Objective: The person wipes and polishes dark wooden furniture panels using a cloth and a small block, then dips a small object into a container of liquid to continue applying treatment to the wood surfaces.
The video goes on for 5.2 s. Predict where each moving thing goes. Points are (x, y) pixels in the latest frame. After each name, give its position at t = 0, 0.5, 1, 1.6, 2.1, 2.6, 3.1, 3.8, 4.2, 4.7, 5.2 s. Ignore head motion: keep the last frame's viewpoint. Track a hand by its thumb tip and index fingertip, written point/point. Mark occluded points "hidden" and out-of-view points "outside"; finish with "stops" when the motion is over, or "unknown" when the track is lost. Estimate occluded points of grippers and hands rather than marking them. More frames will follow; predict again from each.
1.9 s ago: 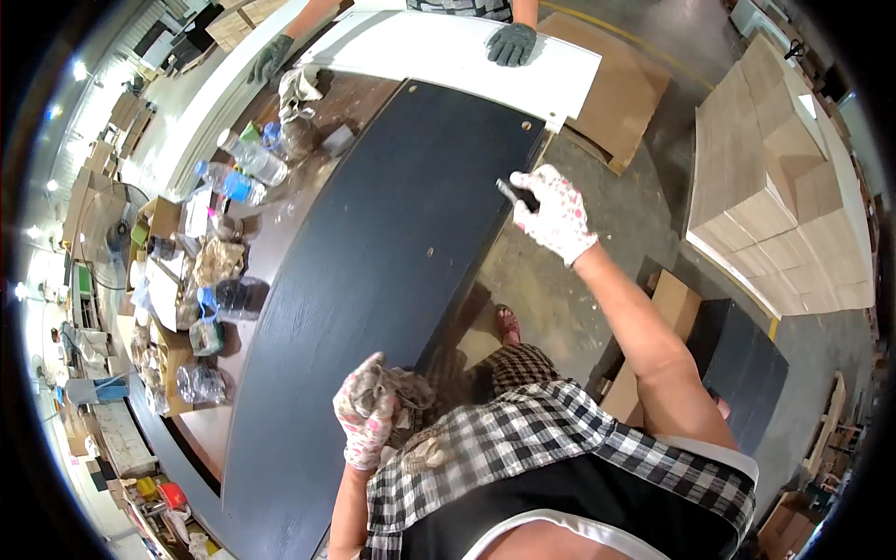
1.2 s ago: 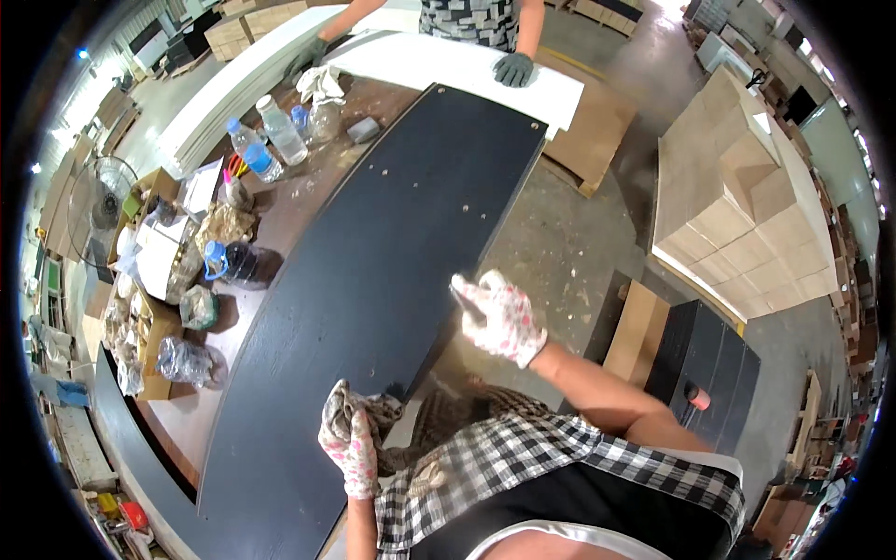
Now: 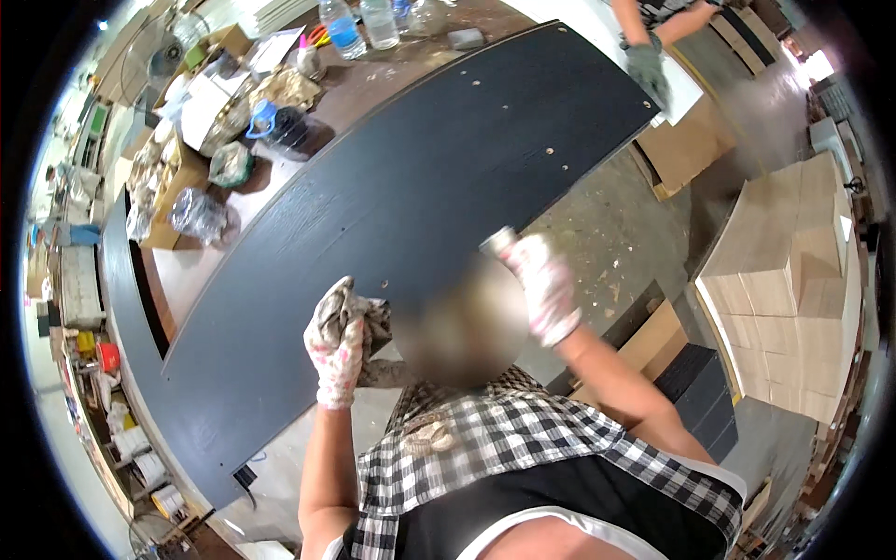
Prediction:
stained gray cloth: (358, 322) (302, 438) hidden hidden (296, 467) (264, 481) (251, 422) (340, 389) (498, 168) (604, 178) (319, 452)
small black-faced sponge block: (498, 245) hidden hidden (250, 450) (274, 441) (293, 417) (316, 398) (651, 137) (658, 248) (689, 246) (309, 248)
left hand: (352, 307)/(345, 283) (305, 438)/(310, 416) (312, 464)/(308, 448) (311, 464)/(310, 451) (301, 468)/(294, 454) (262, 479)/(255, 464) (279, 441)/(252, 416) (371, 414)/(327, 358) (522, 187)/(520, 129) (646, 207)/(655, 167) (354, 466)/(325, 438)
right hand: (509, 269)/(504, 233) (364, 384)/(358, 372) (288, 435)/(266, 425) (263, 461)/(247, 459) (289, 447)/(264, 444) (312, 432)/(292, 418) (336, 404)/(331, 387) (648, 144)/(655, 127) (656, 257)/(664, 240) (689, 256)/(696, 232) (339, 265)/(301, 239)

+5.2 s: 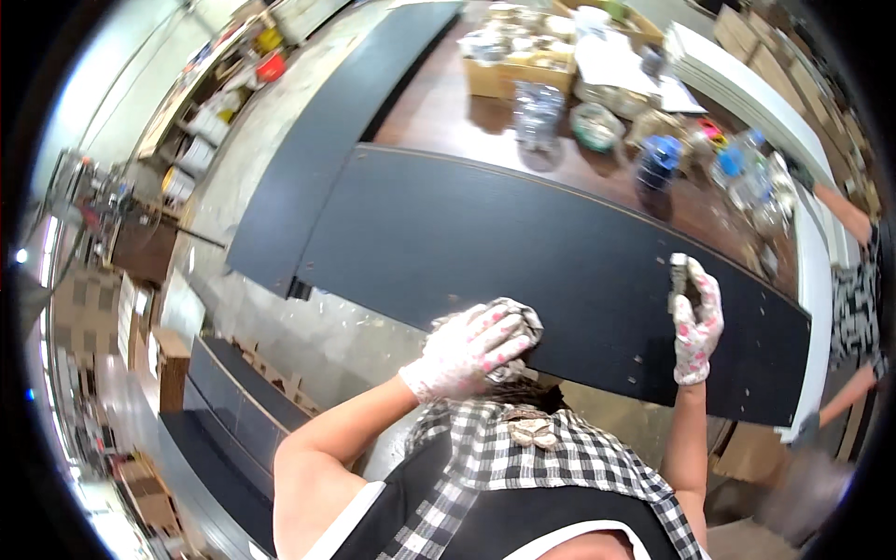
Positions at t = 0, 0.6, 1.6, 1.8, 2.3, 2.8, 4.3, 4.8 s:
stained gray cloth: (501, 336) (258, 313) (589, 294) (627, 256) (707, 328) (741, 363) (614, 388) (624, 379)
small black-faced sponge block: (680, 276) hidden (696, 279) (751, 407) (763, 390) (775, 354) (715, 245) (723, 242)
long dark wooden panel: (560, 273) (560, 273) (560, 273) (560, 273) (560, 273) (560, 273) (610, 318) (607, 315)
left hand: (501, 370)/(528, 339) (242, 309)/(239, 298) (566, 325)/(610, 307) (629, 287)/(657, 263) (702, 352)/(729, 334) (729, 388)/(751, 369) (613, 396)/(631, 360) (625, 383)/(648, 358)
right hand: (676, 299)/(686, 270) (327, 281)/(318, 274) (687, 302)/(714, 287) (738, 410)/(757, 406) (760, 402)/(774, 394) (770, 363)/(785, 348) (714, 256)/(727, 228) (723, 252)/(735, 229)

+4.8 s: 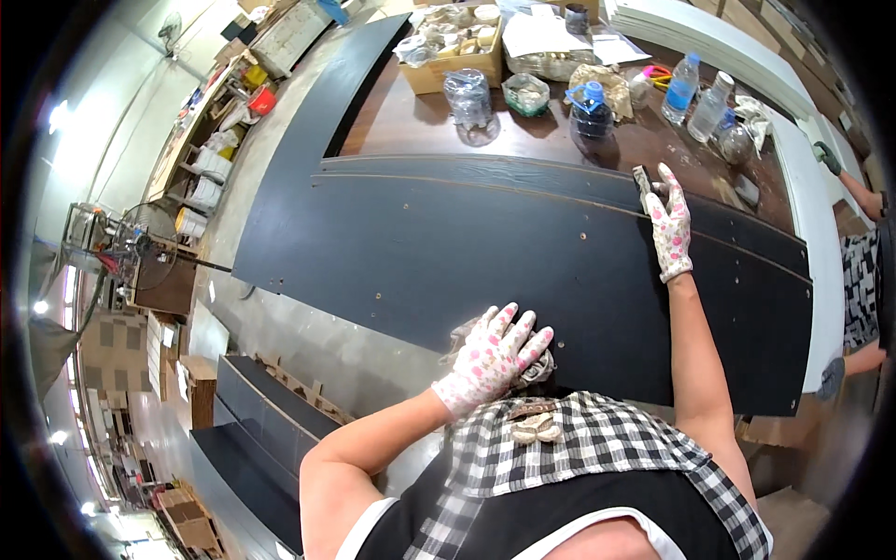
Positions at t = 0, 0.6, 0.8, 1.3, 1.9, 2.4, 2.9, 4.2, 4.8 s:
stained gray cloth: (515, 356) (496, 284) (501, 89) (548, 99) (519, 123) (636, 261) (795, 345) (780, 252) (575, 338)
small black-faced sponge block: (645, 186) (861, 390) (859, 382) (798, 408) (749, 357) (784, 387) (755, 461) (750, 468) (799, 342)
long dark wooden panel: (553, 294) (614, 273) (644, 164) (641, 213) (632, 263) stops
left hand: (519, 361)/(544, 332) (491, 301)/(545, 271) (522, 103)/(550, 63) (591, 95)/(593, 79) (525, 106)/(535, 92) (643, 294)/(674, 258) (784, 381)/(811, 363) (780, 272)/(796, 244) (582, 384)/(618, 346)

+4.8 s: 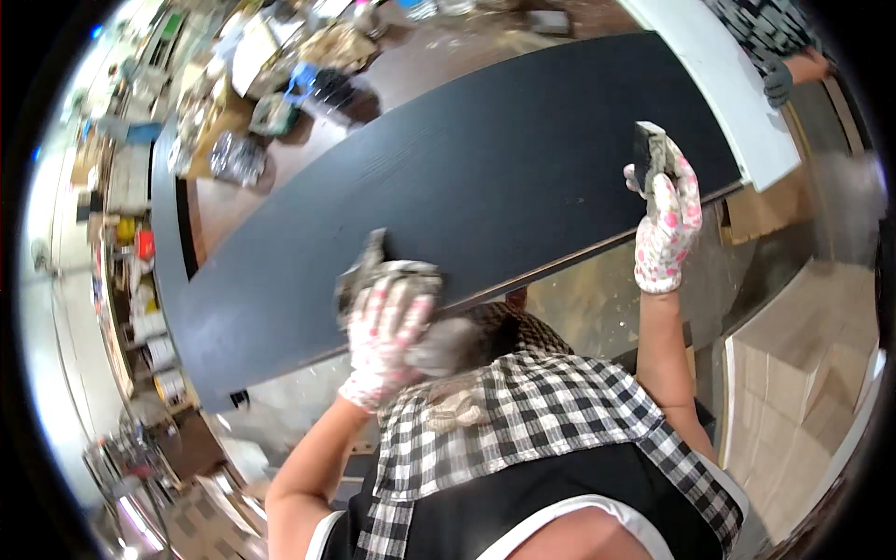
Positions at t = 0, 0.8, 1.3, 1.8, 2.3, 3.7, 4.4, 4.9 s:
stained gray cloth: (399, 301) (266, 377) (236, 358) (213, 323) (261, 383) (511, 298) stops
small black-faced sponge block: (648, 154) (583, 124) (506, 145) (510, 142) (518, 141) (388, 142) (346, 133) (367, 101)
cut plastic bottle cover with blue cap and handle: (321, 87) (321, 87) (321, 87) (321, 87) (321, 87) (321, 87) outside outside
left hand: (426, 336)/(424, 291) (278, 370)/(262, 349) (265, 351)/(232, 329) (223, 317)/(212, 303) (284, 381)/(258, 354) (343, 182)/(364, 95) (323, 143)/(337, 121) (352, 96)/(358, 87)
right hand: (659, 175)/(662, 141) (600, 141)/(584, 113) (518, 154)/(505, 117) (521, 158)/(517, 117) (523, 154)/(522, 112) (443, 110)/(396, 131) outside (424, 43)/(412, 19)

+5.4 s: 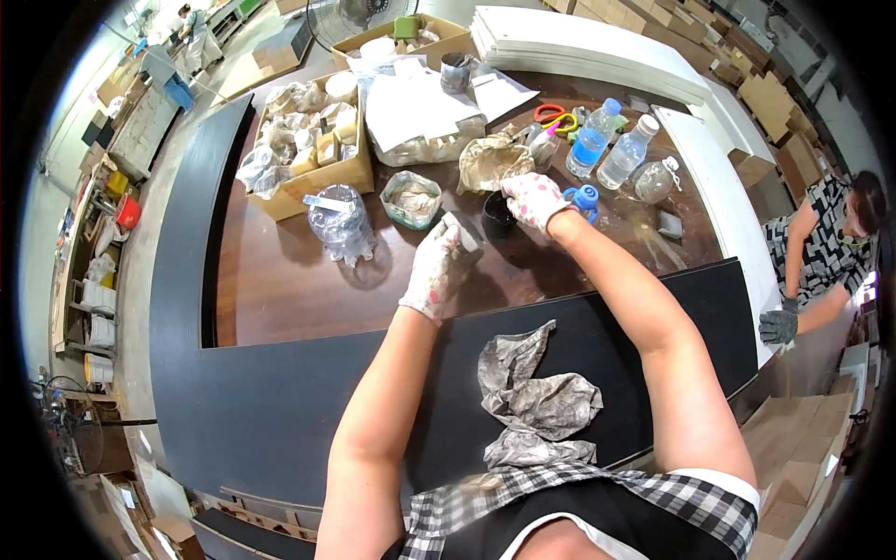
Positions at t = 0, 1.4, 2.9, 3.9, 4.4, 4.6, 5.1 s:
small black-faced sponge block: (462, 235) (470, 232) (508, 223) (516, 232) (507, 227) (507, 225) (513, 230)
thin metal spatula: hidden (514, 189) (537, 237) (544, 223) (538, 217) (529, 232) (536, 214)
left hand: (453, 226)/(459, 215) (465, 223)/(470, 214) (494, 216)/(509, 210) (500, 224)/(516, 222) (489, 220)/(507, 213) (494, 222)/(511, 216) (499, 218)/(512, 215)
right hand: (511, 201)/(507, 195) (525, 185)/(515, 178) (561, 236)/(557, 234) (566, 223)/(563, 219) (567, 221)/(562, 215) (555, 229)/(550, 222) (557, 220)/(552, 216)

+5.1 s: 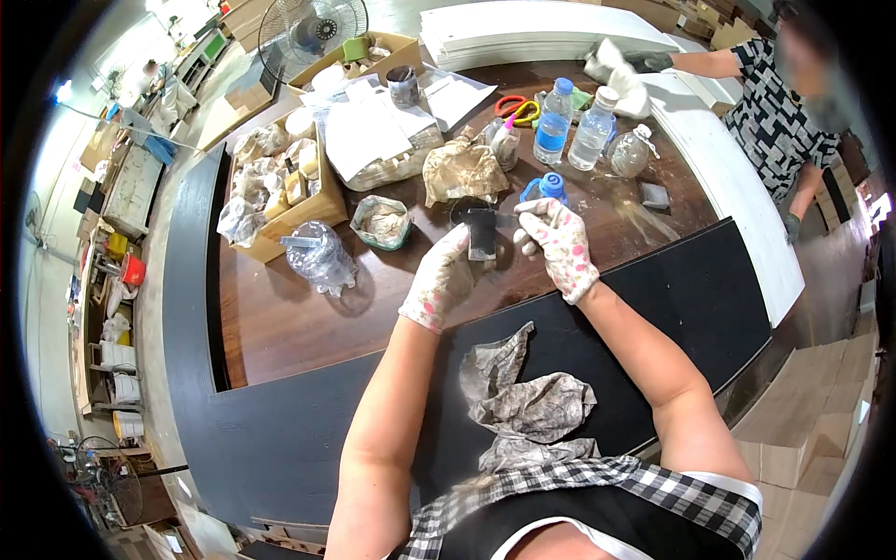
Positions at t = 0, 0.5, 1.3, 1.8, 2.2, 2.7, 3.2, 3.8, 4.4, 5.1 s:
stained gray cloth: (526, 400) (526, 400) (526, 400) (526, 400) (526, 400) (344, 372) (201, 457) (323, 487) (314, 465) (270, 488)
small black-faced sponge block: (482, 234) (436, 221) (415, 214) (497, 237) (622, 265) (543, 286) (312, 352) (260, 505) (212, 341) (244, 346)
cut plastic bottle cover with blue cap and handle: (545, 195) (545, 195) (486, 163) (471, 214) stops
left hand: (464, 226)/(479, 218) (418, 218)/(420, 207) (395, 216)/(397, 204) (472, 221)/(499, 210) (541, 398)/(530, 334) (368, 383)/(352, 353) (195, 466)/(184, 451) (329, 507)/(306, 471) (324, 491)/(294, 456) (262, 499)/(249, 485)
right hand: (523, 216)/(519, 212) (487, 186)/(493, 181) (496, 148)/(495, 124) (520, 236)/(500, 221) (640, 270)/(617, 233) (562, 288)/(538, 256) (313, 359)/(305, 332) (264, 503)/(255, 498) (214, 344)/(205, 334) (250, 350)/(241, 338)

